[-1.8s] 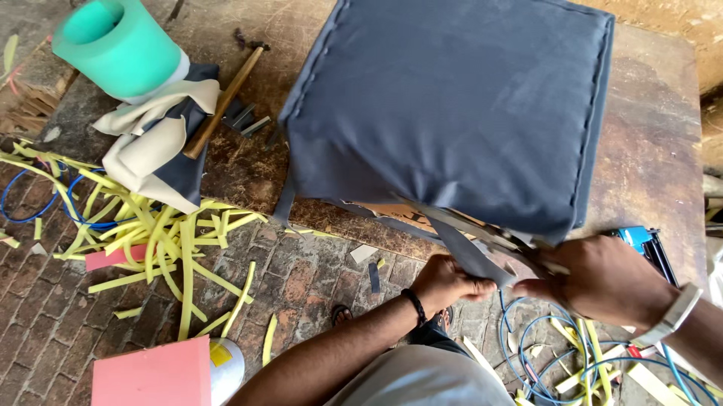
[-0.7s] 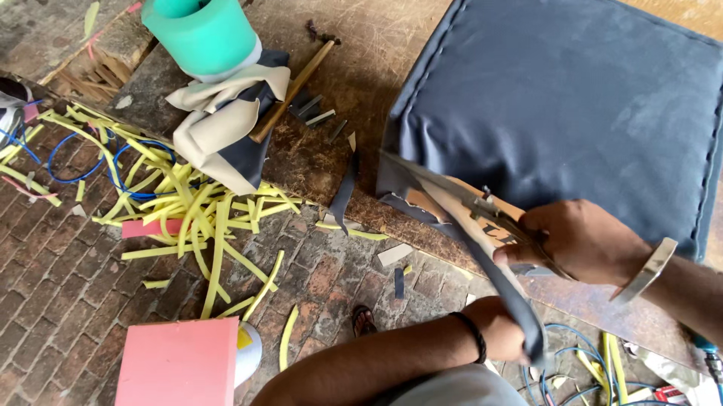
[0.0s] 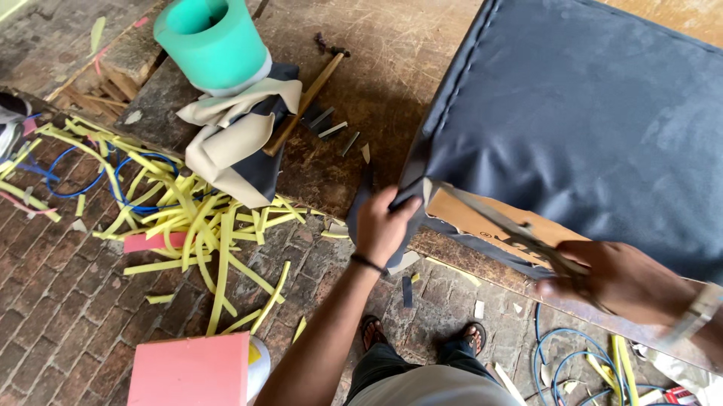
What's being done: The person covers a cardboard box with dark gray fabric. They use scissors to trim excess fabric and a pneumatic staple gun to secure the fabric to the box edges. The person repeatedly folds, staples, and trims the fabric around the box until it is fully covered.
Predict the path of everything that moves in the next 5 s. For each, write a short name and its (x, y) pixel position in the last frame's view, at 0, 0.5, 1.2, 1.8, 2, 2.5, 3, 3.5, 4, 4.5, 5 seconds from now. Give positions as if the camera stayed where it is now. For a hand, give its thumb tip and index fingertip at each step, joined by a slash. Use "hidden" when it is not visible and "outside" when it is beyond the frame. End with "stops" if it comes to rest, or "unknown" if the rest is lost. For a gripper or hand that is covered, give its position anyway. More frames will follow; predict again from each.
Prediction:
box covered in dark gray fabric: (576, 147) (576, 147) (576, 147) (555, 142) (559, 143) (573, 175) (577, 165) (579, 161) (561, 159) (598, 171) (587, 178)
large brass-handled scissors: (522, 235) (522, 228) (706, 111) stops
blue pneumatic staple gun: outside outside outside outside outside (721, 345) (717, 363) (721, 338) outside (653, 148) (653, 148)
long gray fabric strip with beige backing: (398, 220) (387, 241) (380, 288) stops
left hand: (417, 198)/(414, 198) (390, 228)/(377, 214) (684, 217)/(691, 208) (687, 325)/outside (705, 319)/outside outside outside outside (508, 239)/(587, 192) (499, 209)/(533, 224) (501, 222)/(547, 178)
right hand: (541, 289)/(572, 288) (541, 289)/(559, 289) outside (654, 313)/(619, 309) (644, 311)/(624, 305) (705, 346)/outside (678, 379)/(692, 361) (682, 349)/(682, 341) outside (609, 230)/(607, 229) (477, 229)/(459, 231)

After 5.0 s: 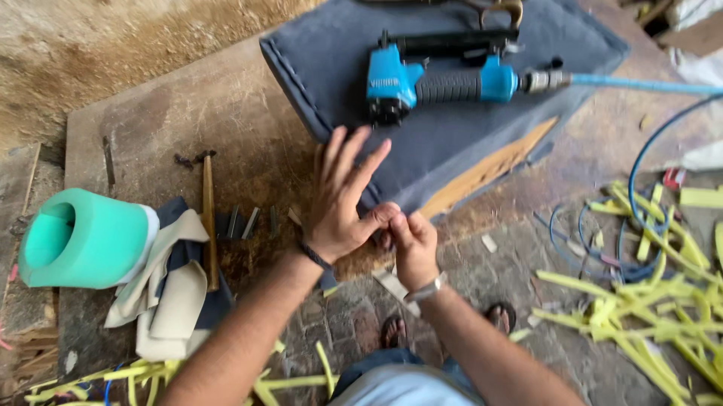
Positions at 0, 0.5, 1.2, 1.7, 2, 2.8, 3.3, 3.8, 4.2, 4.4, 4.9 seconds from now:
box covered in dark gray fabric: (441, 113) (444, 117) (444, 112) (450, 127) (450, 122) (441, 105) (440, 104) (447, 95) (455, 106) (452, 106) (450, 109)
blue pneumatic staple gun: (438, 79) (438, 79) (459, 209) (459, 247) (445, 257) (604, 198) (596, 164) (554, 183) (513, 212) (491, 230) (468, 246)
left hand: (402, 210)/(397, 156) (399, 218)/(399, 166) (399, 210)/(406, 161) (401, 213)/(411, 163) (404, 209)/(412, 160) (530, 131)/(571, 75) (516, 141)/(567, 79) (501, 182)/(553, 87) (476, 146)/(468, 107) (468, 136)/(465, 109) (458, 121)/(464, 104)
right hand: (399, 221)/(391, 233) (441, 147)/(451, 90) (465, 243)/(484, 175) (445, 273)/(447, 243) (432, 286)/(432, 258) (580, 221)/(589, 194) (589, 184)/(595, 163) (550, 205)/(556, 182) (508, 241)/(507, 213) (481, 254)/(483, 229) (467, 272)/(465, 257)

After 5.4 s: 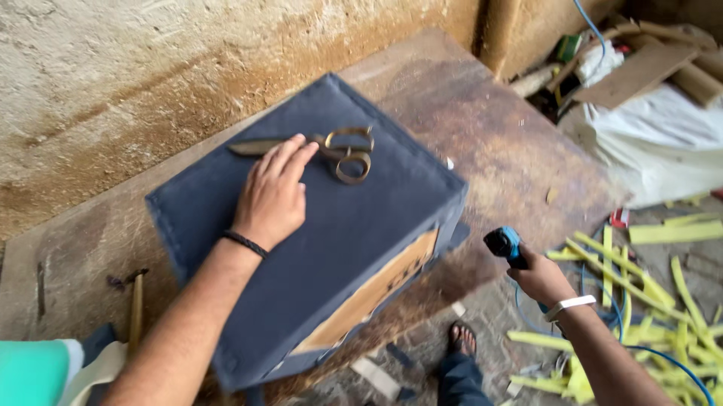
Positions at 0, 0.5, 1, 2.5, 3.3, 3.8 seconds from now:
box covered in dark gray fabric: (311, 231) (311, 231) (311, 224) (435, 118) (353, 128) (369, 127)
large brass-handled scissors: (314, 147) (260, 183) (128, 318) hidden hidden hidden
blue pneumatic staple gun: (511, 250) (525, 198) (539, 191) stops
left hand: (301, 185)/(313, 146) (267, 182)/(265, 174) (139, 315)/(130, 327) (255, 102)/(285, 113) outside (310, 27)/(278, 31)
right hand: (509, 268)/(515, 244) (510, 216)/(513, 192) (473, 188)/(465, 182) (559, 131)/(549, 131) (475, 137)/(457, 146) (503, 132)/(478, 146)

